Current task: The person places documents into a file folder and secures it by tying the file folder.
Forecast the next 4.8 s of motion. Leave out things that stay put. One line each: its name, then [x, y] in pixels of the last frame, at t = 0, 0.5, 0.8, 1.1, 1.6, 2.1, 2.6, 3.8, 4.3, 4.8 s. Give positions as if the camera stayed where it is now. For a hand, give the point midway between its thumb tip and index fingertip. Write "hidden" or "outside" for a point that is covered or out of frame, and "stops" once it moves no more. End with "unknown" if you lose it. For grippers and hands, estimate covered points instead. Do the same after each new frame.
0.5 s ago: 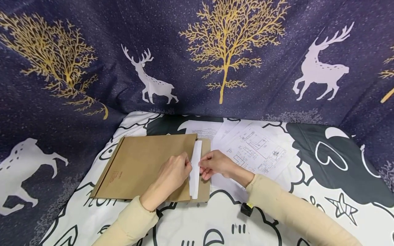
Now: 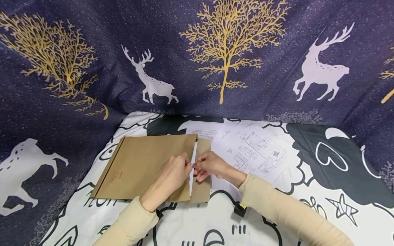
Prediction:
right hand: [192, 169] [191, 168] [192, 168] [195, 167] [201, 168] [212, 170] [226, 170] [265, 143] [259, 137] [258, 138]

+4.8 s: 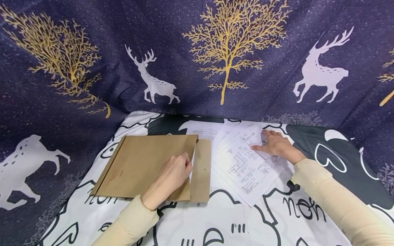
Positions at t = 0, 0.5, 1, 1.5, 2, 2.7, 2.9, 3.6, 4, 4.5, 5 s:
white sheet with technical drawing: [252, 163] [252, 162] [251, 161] [256, 159] [270, 149] [263, 139] [255, 152] [242, 158] [237, 157] [235, 159] [232, 164]
right hand: [258, 139] [261, 136] [270, 138] [277, 142] [297, 138] [295, 141] [286, 148] [269, 151] [266, 149] [263, 152] [263, 161]

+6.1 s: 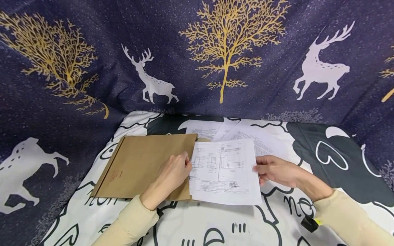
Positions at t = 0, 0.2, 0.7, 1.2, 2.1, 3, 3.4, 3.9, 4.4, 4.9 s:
white sheet with technical drawing: [218, 171] [215, 170] [211, 169] [207, 169] [200, 168] [198, 169] [195, 169] [194, 169] stops
right hand: [247, 169] [244, 170] [234, 169] [224, 168] [210, 167] [203, 168] [198, 168] [194, 169] stops

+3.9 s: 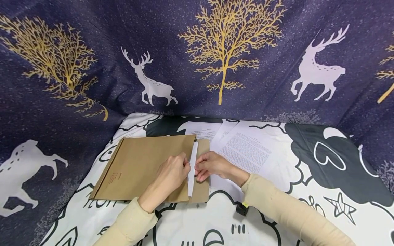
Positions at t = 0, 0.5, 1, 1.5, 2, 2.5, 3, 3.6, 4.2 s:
right hand: [193, 170] [190, 171] [190, 170] [192, 169] [197, 168] [210, 165] [227, 161] [248, 154] [263, 145]

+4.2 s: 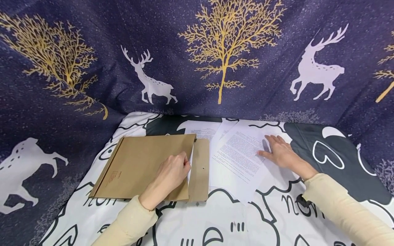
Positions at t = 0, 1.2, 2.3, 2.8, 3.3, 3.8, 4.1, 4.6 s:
white sheet with printed text: [244, 159] [244, 159] [244, 156] [263, 148] [270, 143] [271, 137] [266, 143] [255, 154]
right hand: [262, 144] [259, 140] [269, 140] [286, 144] [304, 139] [304, 136] [300, 138] [287, 146]

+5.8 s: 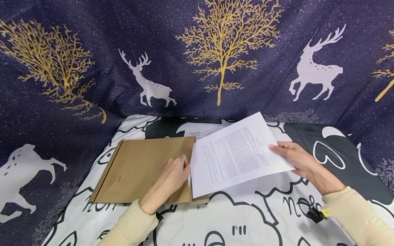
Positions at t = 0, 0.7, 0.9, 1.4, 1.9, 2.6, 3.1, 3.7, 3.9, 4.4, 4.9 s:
white sheet with printed text: [237, 156] [234, 160] [230, 165] [223, 167] [217, 169] [210, 170] [205, 169] [201, 170] [198, 170] [195, 169] [193, 170]
right hand: [266, 147] [262, 154] [259, 159] [251, 168] [244, 168] [232, 175] [222, 174] [210, 173] [205, 174] [199, 172] [193, 171]

